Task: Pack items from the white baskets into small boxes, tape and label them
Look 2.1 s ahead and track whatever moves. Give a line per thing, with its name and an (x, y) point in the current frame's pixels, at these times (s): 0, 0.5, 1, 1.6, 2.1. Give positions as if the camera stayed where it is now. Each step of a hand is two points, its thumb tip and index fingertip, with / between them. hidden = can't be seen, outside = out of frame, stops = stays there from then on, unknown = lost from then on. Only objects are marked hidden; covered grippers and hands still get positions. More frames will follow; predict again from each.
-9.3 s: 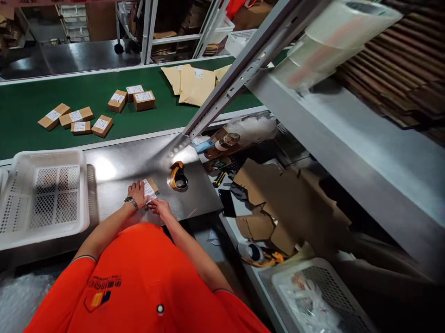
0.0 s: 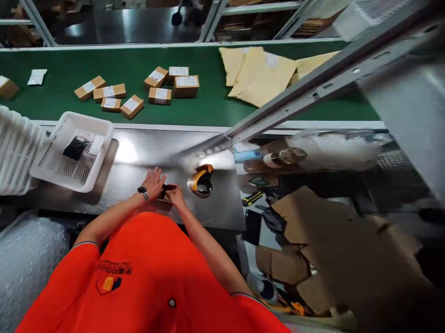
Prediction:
left hand: (162, 186)/(165, 175) (161, 188)/(166, 176) (161, 188)/(166, 176) (154, 195)/(149, 182) (164, 198)/(156, 183)

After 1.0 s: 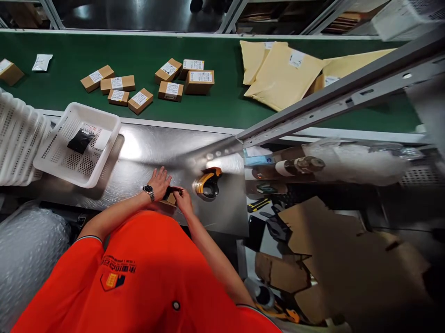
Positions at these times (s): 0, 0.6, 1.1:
left hand: (165, 188)/(170, 176) (157, 194)/(152, 180) (167, 198)/(159, 182)

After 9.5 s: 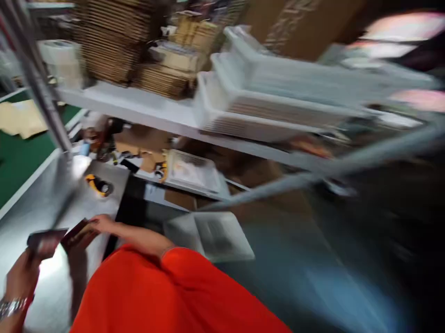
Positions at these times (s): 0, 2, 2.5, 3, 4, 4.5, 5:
small plain brown cardboard box: hidden hidden (82, 236) (84, 242) (85, 243) (85, 243) (85, 249)
small black packaged item: (46, 241) hidden hidden (83, 243) (84, 244) (83, 248) (86, 251)

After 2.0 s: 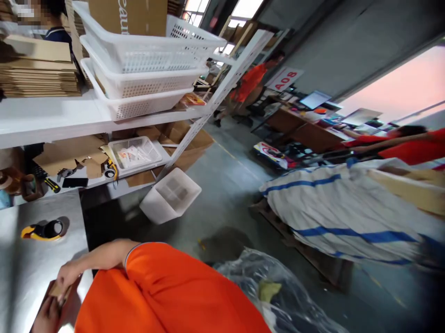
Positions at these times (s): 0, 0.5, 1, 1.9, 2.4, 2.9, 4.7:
small plain brown cardboard box: hidden (50, 326) (59, 324) (60, 325) (59, 327) (64, 332) outside
small black packaged item: hidden hidden (57, 328) (60, 329) outside outside hidden

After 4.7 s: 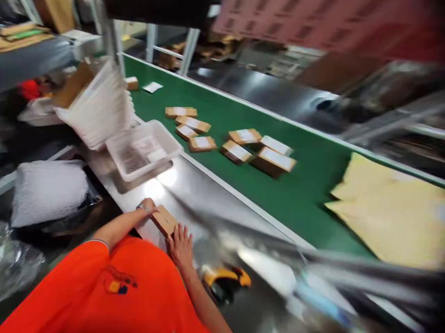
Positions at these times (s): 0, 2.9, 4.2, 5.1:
small plain brown cardboard box: (164, 221) (174, 220) hidden (172, 219)
yellow tape dispenser: (225, 282) (182, 236) (201, 271) (182, 231)
left hand: (161, 207)/(157, 212) (174, 210)/(175, 206) unknown
right hand: (172, 237)/(175, 226) (177, 241)/(183, 238) (194, 279)/(199, 267) (182, 241)/(182, 230)

